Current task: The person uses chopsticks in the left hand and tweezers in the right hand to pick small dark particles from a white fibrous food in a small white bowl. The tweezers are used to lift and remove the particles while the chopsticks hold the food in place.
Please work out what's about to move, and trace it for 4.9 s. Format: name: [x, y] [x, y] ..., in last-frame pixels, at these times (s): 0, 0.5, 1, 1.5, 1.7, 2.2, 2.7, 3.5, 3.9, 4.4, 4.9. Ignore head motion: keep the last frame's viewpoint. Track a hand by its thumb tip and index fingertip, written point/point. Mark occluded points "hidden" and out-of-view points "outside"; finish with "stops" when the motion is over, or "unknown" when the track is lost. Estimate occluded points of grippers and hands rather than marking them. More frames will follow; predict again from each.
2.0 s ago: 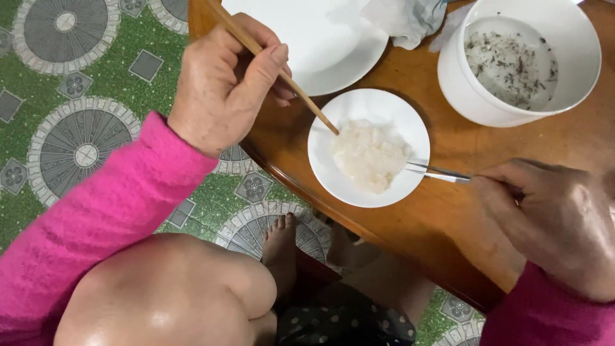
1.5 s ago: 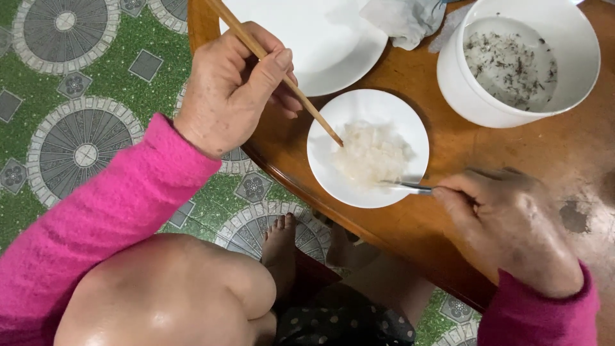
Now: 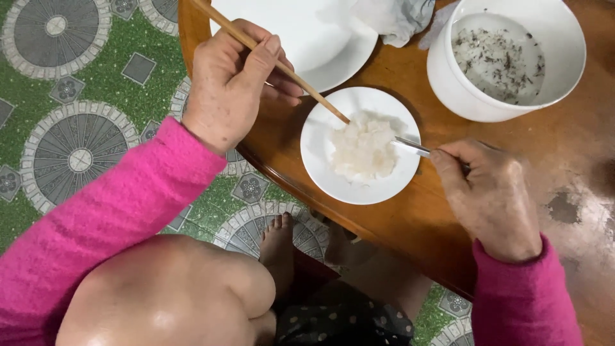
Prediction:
wooden chopstick: [261, 52] [261, 59] [258, 61] [244, 50] [251, 49] [237, 47] [221, 41] [240, 51] [277, 76] [244, 58] [281, 71]
metal tweezers: [428, 153] [421, 168] [450, 165] [427, 152] [421, 157] [419, 159] [421, 180] [462, 157] [451, 141] [457, 164] [418, 175]
clump of white fibrous food: [364, 148] [360, 148] [362, 150] [359, 150] [358, 149] [360, 149] [358, 145] [372, 136] [374, 136] [373, 134] [368, 137]
left hand: [275, 38]/[275, 49] [275, 50]/[278, 58] [284, 63]/[285, 71] [268, 46]/[271, 55] [284, 55]/[288, 58] [291, 72]/[299, 76] [257, 42]/[252, 46] [272, 51]/[269, 59] [312, 99]/[313, 100] [279, 59]/[281, 70] [319, 80]/[322, 88]
right hand: [439, 155]/[435, 164] [423, 170]/[424, 168] [463, 168]/[461, 173] [434, 153]/[445, 161] [426, 153]/[436, 162] [425, 153]/[437, 168] [409, 186]/[421, 182] [471, 154]/[475, 164] [455, 136]/[457, 139] [485, 163]/[484, 184] [423, 167]/[438, 186]

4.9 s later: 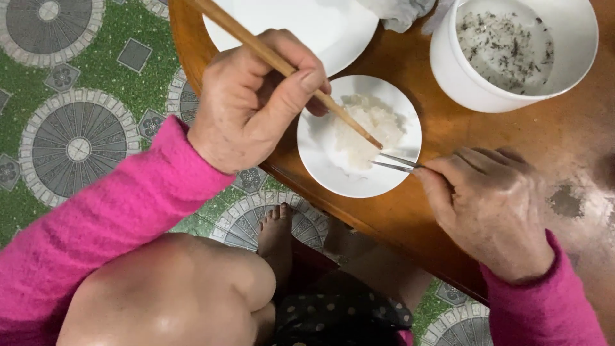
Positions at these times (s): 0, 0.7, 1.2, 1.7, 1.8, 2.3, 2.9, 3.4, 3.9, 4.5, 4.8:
wooden chopstick: [273, 60] [272, 63] [258, 42] [254, 42] [253, 42] [264, 39] [256, 35] [272, 34] [250, 23] [246, 25] [241, 32]
metal tweezers: [417, 168] [464, 144] [457, 135] [470, 142] [468, 143] [468, 154] [442, 132] [436, 128] [436, 130] [459, 131] [464, 150]
left hand: [314, 70]/[317, 77] [288, 45]/[293, 59] [290, 37]/[287, 45] [282, 31]/[283, 46] [278, 30]/[280, 47] [295, 35]/[290, 37] [283, 24]/[282, 37] [301, 35]/[302, 40] [273, 14]/[275, 25] [264, 15]/[259, 22] [266, 20]/[263, 28]
right hand: [423, 159]/[438, 179] [498, 143]/[492, 166] [454, 130]/[460, 134] [479, 141]/[484, 147] [476, 144]/[478, 146] [478, 156]/[487, 160] [454, 131]/[453, 134] [448, 130]/[449, 133] [444, 131]/[445, 133] [470, 135]/[469, 133] [481, 149]/[486, 160]

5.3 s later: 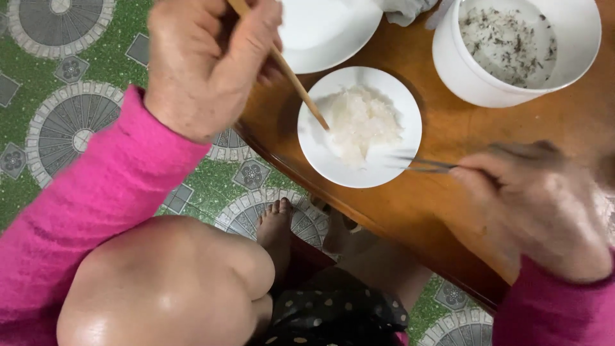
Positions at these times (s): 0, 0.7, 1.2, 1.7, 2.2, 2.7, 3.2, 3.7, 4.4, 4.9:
wooden chopstick: [259, 33] [266, 21] [264, 24] [261, 22] [242, 12] [251, 16] [249, 30] [263, 31] [249, 22] [247, 17]
metal tweezers: [448, 168] [403, 178] [399, 168] [422, 176] [429, 165] [422, 140] [422, 150] [421, 145] [418, 142] [438, 141]
left hand: [278, 7]/[278, 32] [286, 15]/[289, 30] [285, 15]/[289, 33] [279, 15]/[284, 31] outside/[254, 3] [269, 7]/[270, 15] [269, 17]/[268, 29] [290, 25]/[289, 37] [269, 7]/[268, 21] [264, 7]/[268, 19]
right hand: [455, 170]/[462, 175] [411, 176]/[413, 177] [406, 169]/[409, 172] [429, 175]/[432, 178] [439, 167]/[440, 169] [431, 141]/[433, 146] [428, 150]/[434, 154] [424, 145]/[432, 152] [414, 143]/[424, 146] [444, 142]/[449, 149]

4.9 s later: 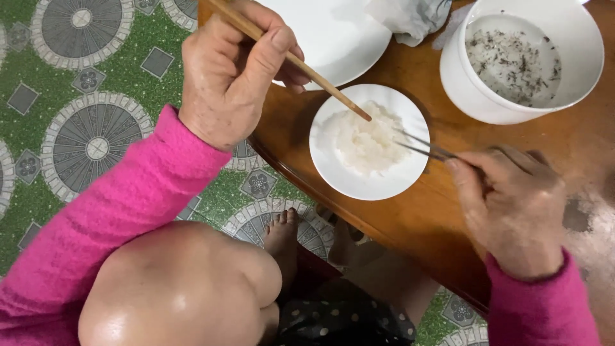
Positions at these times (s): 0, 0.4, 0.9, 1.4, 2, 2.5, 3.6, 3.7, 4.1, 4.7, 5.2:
wooden chopstick: [267, 41] [288, 52] [249, 36] [252, 38] [243, 41] [264, 55] [286, 63] [285, 64] [275, 63] [278, 66] [274, 70]
metal tweezers: [445, 156] [421, 153] [422, 150] [401, 158] [417, 159] [413, 154] [426, 150] [432, 152] [431, 167] [416, 166] [413, 166]
left hand: [284, 33]/[286, 43] [319, 57]/[315, 63] [262, 21]/[259, 32] [269, 27]/[266, 36] [260, 26]/[262, 52] [282, 40]/[275, 52] [303, 58]/[301, 60] [302, 60]/[299, 61] [277, 44]/[281, 55] [277, 45]/[278, 58] [284, 46]/[280, 54]
right hand: [451, 157]/[456, 164] [420, 149]/[427, 154] [421, 145]/[432, 154] [401, 149]/[414, 165] [415, 151]/[430, 171] [410, 146]/[428, 166] [416, 146]/[430, 151] [427, 150]/[443, 159] [421, 167]/[436, 168] [407, 159]/[429, 174] [407, 160]/[430, 176]

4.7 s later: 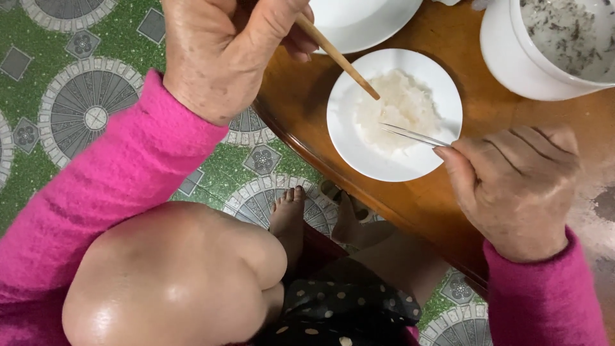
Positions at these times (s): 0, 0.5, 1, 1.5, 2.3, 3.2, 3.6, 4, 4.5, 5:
wooden chopstick: [300, 19] [297, 23] [298, 22] [299, 23] [300, 23] [301, 22] [298, 19] outside outside outside
metal tweezers: [445, 146] [442, 146] [441, 146] [441, 147] [440, 147] [435, 152] [451, 146] outside [594, 39] [610, 38]
left hand: outside/[300, 9] outside/[303, 3] outside/[306, 3] outside outside/[307, 1] outside/[307, 11] outside/[309, 8] outside/[311, 3] outside/[285, 4] outside/[274, 3]
right hand: [436, 137]/[458, 154] [436, 138]/[459, 157] [435, 138]/[458, 158] [437, 141]/[459, 160] [436, 139]/[459, 164] [432, 143]/[456, 166] [447, 139]/[471, 154] outside outside outside

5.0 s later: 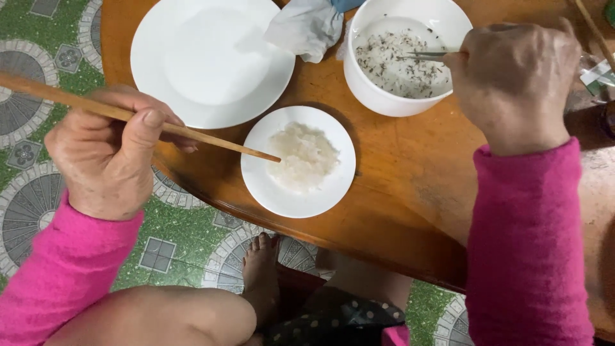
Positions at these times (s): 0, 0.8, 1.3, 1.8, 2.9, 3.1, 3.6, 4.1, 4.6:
wooden chopstick: [123, 114] [117, 125] [149, 137] hidden [180, 146] [179, 143] [179, 143] [198, 150] [211, 143]
metal tweezers: [445, 57] [377, 120] [359, 152] [329, 185] [325, 179] [327, 178] [328, 176] [354, 187] [346, 181]
left hand: [154, 106]/[159, 112] [149, 110]/[161, 118] [169, 121]/[169, 130] unknown
right hand: [461, 41]/[483, 77] [388, 123]/[394, 117] [355, 149]/[374, 155] [310, 185]/[369, 195] [303, 183]/[364, 192] [305, 181]/[365, 189] [306, 182]/[369, 189] [349, 179]/[387, 185] [342, 170]/[387, 184]

